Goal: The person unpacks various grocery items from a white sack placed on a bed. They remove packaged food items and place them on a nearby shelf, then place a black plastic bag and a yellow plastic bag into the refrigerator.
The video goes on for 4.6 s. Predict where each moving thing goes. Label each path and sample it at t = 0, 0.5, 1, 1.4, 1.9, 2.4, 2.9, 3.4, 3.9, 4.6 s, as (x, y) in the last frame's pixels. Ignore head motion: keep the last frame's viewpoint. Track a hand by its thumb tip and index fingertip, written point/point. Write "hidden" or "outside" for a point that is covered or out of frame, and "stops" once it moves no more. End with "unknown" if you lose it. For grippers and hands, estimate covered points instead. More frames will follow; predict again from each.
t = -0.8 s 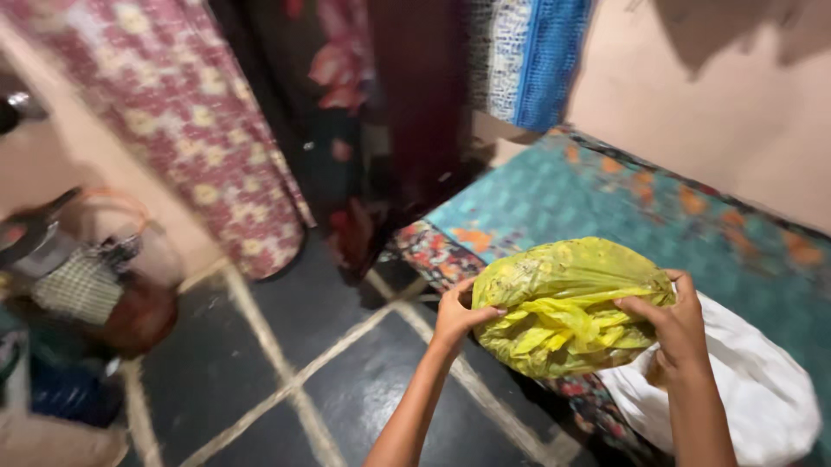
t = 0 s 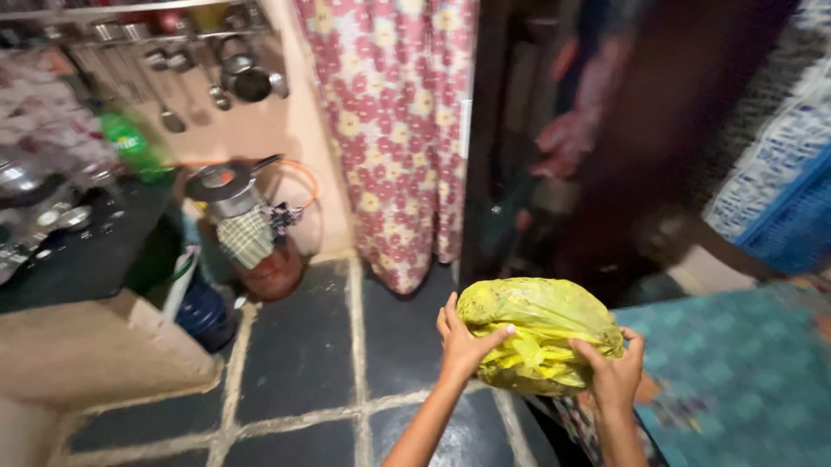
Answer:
yellow plastic bag: (539, 335) (428, 240) (400, 189) (408, 142) (446, 123) (482, 139) (519, 165) (532, 174) (542, 177) (554, 176)
left hand: (510, 331)/(449, 294) (401, 248)/(346, 222) (367, 192)/(340, 169) (377, 134)/(354, 111) (414, 105)/(402, 83) (454, 103)/(461, 81) (504, 135)/(513, 122) (524, 144)/(528, 143) (524, 145)/(527, 145) (523, 162)/(530, 155)
right hand: (577, 339)/(613, 327) (446, 227)/(470, 214) (415, 173)/(433, 166) (425, 130)/(440, 127) (459, 113)/(467, 116) (482, 134)/(486, 141) (519, 151)/(521, 160) (535, 158)/(536, 167) (546, 160)/(549, 167) (548, 163)/(548, 167)

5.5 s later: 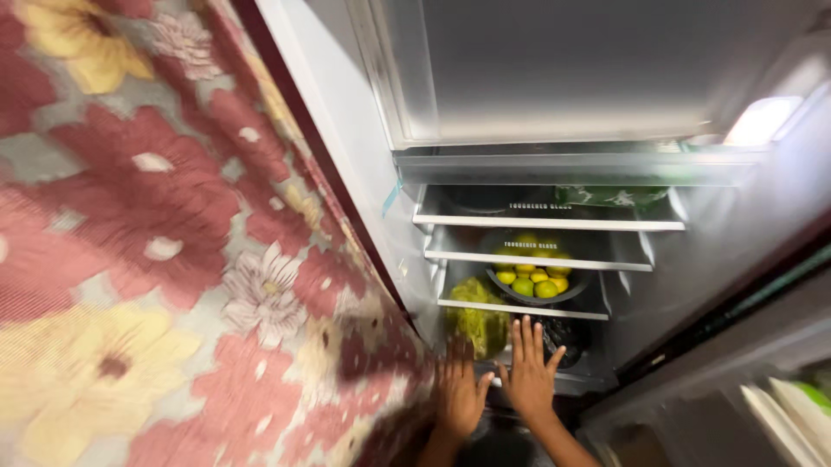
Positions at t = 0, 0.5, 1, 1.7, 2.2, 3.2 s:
left hand: (491, 375)/(468, 342) outside/(518, 439) outside unknown
right hand: (498, 364)/(518, 323) outside/(643, 465) unknown

